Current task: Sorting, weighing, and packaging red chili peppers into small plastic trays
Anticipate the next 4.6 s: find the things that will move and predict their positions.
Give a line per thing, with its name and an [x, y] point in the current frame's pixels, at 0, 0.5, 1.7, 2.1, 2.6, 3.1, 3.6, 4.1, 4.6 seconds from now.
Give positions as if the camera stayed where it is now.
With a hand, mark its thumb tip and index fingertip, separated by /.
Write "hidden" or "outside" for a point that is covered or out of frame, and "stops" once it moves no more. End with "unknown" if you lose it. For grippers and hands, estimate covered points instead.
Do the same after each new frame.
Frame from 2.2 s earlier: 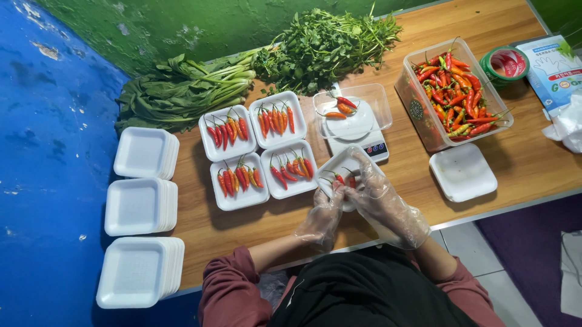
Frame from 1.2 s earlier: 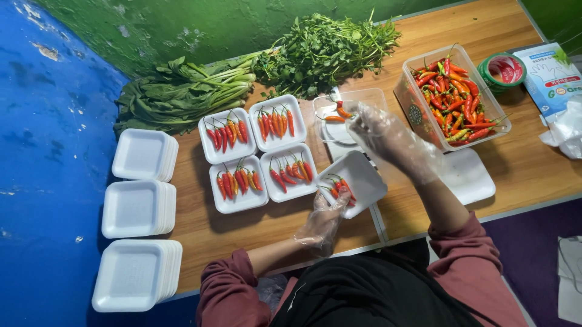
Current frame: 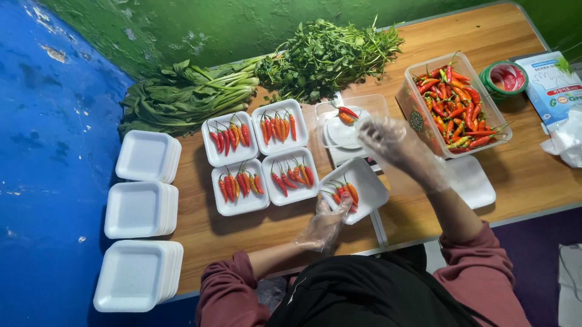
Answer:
white foam tray: [354, 190] [352, 188] [350, 192] [347, 189] [352, 190] [351, 188] [349, 191] [362, 196] [277, 128]
small red chili pepper: [344, 193] [343, 193] [345, 196] [341, 192] [344, 193] [344, 192] [343, 195] [354, 201] [327, 175]
slim orange chili pepper: [352, 193] [351, 191] hidden hidden [350, 191] [350, 190] [351, 193] [360, 199] [278, 130]
plump orange chili pepper: [346, 118] [348, 118] [354, 194] [349, 189] [357, 189] [356, 187] [358, 191] [369, 199] [286, 128]
curved red chili pepper: [348, 112] [348, 112] [348, 112] [348, 112] [348, 112] [344, 113] [368, 186] [382, 201] [299, 126]
left hand: [361, 193]/[355, 197] [357, 190]/[352, 191] [356, 197]/[350, 200] [350, 194]/[345, 197] [357, 193]/[351, 197] [352, 192]/[346, 194] [352, 196]/[344, 192] [338, 192]/[329, 185] [269, 143]/[260, 141]
right hand: [362, 136]/[360, 133] [361, 105]/[350, 110] [355, 190]/[355, 183] [353, 181]/[350, 180] [362, 149]/[360, 150] [358, 123]/[360, 116] [368, 194]/[370, 187] [396, 195]/[397, 192] [413, 190]/[405, 195]

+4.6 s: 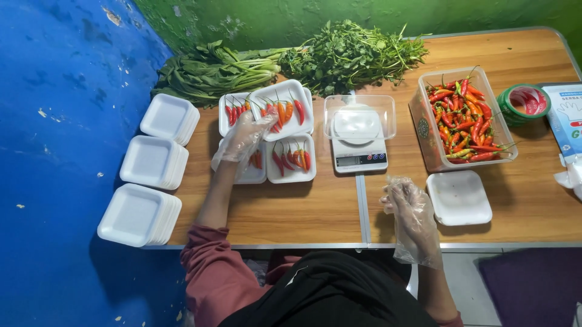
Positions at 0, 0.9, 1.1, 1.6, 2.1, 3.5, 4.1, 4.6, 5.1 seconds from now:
white foam tray: [280, 110] [289, 109] [289, 110] [290, 96] [287, 155] stops
white foam tray: [131, 214] [131, 214] [131, 214] [131, 214] [131, 214] [132, 211] [112, 195] [339, 202] [335, 195]
small red chili pepper: [317, 160] [285, 113] [283, 113] [280, 100] [281, 158] stops
slim orange chili pepper: [281, 113] [290, 111] [289, 111] [288, 99] [285, 156] stops
plump orange chili pepper: [288, 112] [297, 111] [295, 112] [295, 99] [292, 157] stops
curved red chili pepper: [300, 112] [306, 113] [305, 113] [306, 100] [302, 158] stops
left hand: [270, 122]/[264, 121] [287, 113]/[264, 109] [287, 116]/[267, 115] [281, 130]/[270, 131] [267, 149]/[265, 151] [163, 210]/[157, 217] [150, 213]/[150, 209] [333, 229]/[342, 226] [316, 201]/[307, 186]
right hand: [388, 182]/[383, 189] [404, 193]/[398, 191] [399, 199]/[391, 196] [387, 206]/[382, 208] [300, 164]/[305, 156] [355, 174]/[359, 183] [409, 189]/[410, 191] [438, 190]/[442, 190] [430, 94]/[427, 92]

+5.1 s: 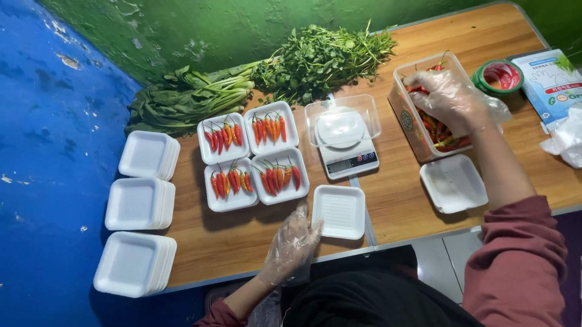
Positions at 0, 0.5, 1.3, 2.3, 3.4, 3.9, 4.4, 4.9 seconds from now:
white foam tray: [338, 213] [361, 219] [355, 213] [351, 211] [356, 220] stops
bunch of red chili peppers: hidden hidden [441, 73] [338, 129] [338, 138] stops
left hand: [320, 222]/[308, 207] [345, 226]/[349, 216] [338, 220]/[340, 208] [346, 218]/[341, 204] [345, 223]/[343, 220] [345, 226]/[343, 223] [343, 224]/[344, 221] [337, 225]/[341, 218]
right hand: [415, 94]/[411, 92] [428, 76]/[424, 76] [431, 80]/[439, 73] [342, 115]/[346, 110] unknown

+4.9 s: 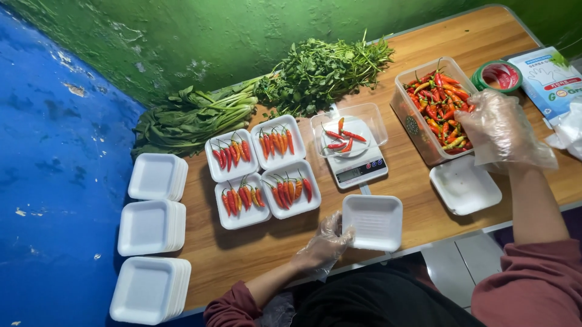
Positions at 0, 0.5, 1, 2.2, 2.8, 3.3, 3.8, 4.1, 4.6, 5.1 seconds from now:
white foam tray: [372, 223] [373, 221] [367, 216] [367, 222] [362, 221] [363, 220] [363, 212] [356, 205] [364, 194] [359, 184]
short orange chili pepper: [341, 124] [341, 124] [341, 124] [341, 124] [341, 124] [349, 123] [359, 121] [365, 119] [365, 181] [365, 179]
red chili pepper: hidden [450, 105] [351, 124] [347, 121] [353, 127] [340, 128] [353, 124] [358, 120] [354, 183] [349, 191]
left hand: [355, 228]/[357, 221] [355, 228]/[357, 220] [362, 221]/[356, 216] [358, 229]/[354, 225] [352, 230]/[350, 224] [348, 232]/[348, 218] [354, 223]/[351, 214] [353, 214]/[346, 197] [368, 204]/[349, 182] [350, 196]/[338, 179]
right hand: [458, 111]/[472, 106] [452, 110]/[459, 111] [357, 118]/[356, 119] [349, 127]/[348, 118] [353, 141]/[356, 133] [326, 119]/[326, 122] [352, 133]/[354, 123] [366, 118]/[368, 122] [357, 192]/[365, 194] [353, 187]/[357, 189]

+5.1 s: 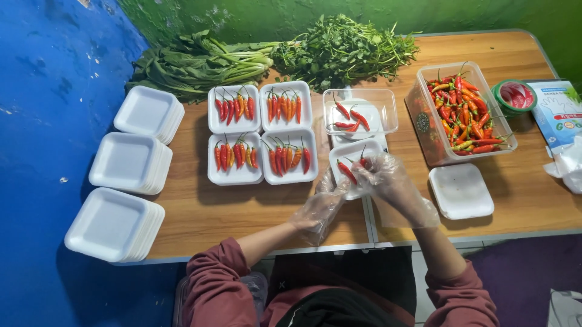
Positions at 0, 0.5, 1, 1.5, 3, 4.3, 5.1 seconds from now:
short orange chili pepper: [365, 163] [351, 163] [350, 173] stops
bunch of red chili peppers: [353, 124] [353, 124] [353, 124] [353, 124] [342, 122] [360, 163] [357, 167]
left hand: [346, 176]/[337, 159] [350, 179]/[344, 168] [353, 180]/[347, 168] [348, 179]/[342, 174] [350, 176]/[343, 173] [351, 176]/[344, 169] [348, 179]/[339, 169]
right hand: [351, 168]/[355, 171] [346, 166]/[355, 159] [357, 147]/[358, 136] [352, 110]/[352, 95] [347, 127]/[337, 120] [351, 161]/[349, 158] [353, 165]/[359, 161]

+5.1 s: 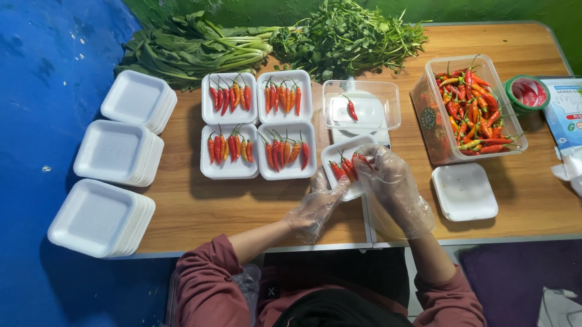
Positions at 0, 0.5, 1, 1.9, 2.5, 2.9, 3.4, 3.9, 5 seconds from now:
white foam tray: [352, 166] [352, 166] [354, 166] [345, 187] [224, 155] [226, 153] [230, 150] stops
short orange chili pepper: [346, 171] [346, 170] [345, 169] [334, 189] [213, 157] [214, 156] [221, 153] stops
red chili pepper: [337, 172] [337, 171] [336, 171] [325, 187] [205, 155] [208, 153] [213, 151] stops
bunch of red chili peppers: [358, 164] [355, 163] [353, 163] [347, 187] [227, 155] [227, 153] [232, 149] stops
pointed red chili pepper: [352, 110] [352, 110] [350, 103] [365, 194] [241, 156] [245, 154] [248, 150] stops
left hand: [348, 177]/[339, 166] [348, 175]/[341, 166] [344, 178]/[336, 170] [346, 205]/[339, 189] [222, 166]/[220, 159] [208, 154]/[209, 160] [209, 151]/[207, 160] [197, 152]/[200, 161] [133, 211]/[124, 224]
right hand: [354, 162]/[361, 158] [367, 150]/[368, 145] [347, 106]/[358, 99] [392, 195]/[385, 180] [322, 168]/[329, 151] [314, 155]/[321, 145] [310, 156]/[314, 143] [308, 155]/[318, 139] [355, 172]/[361, 150]

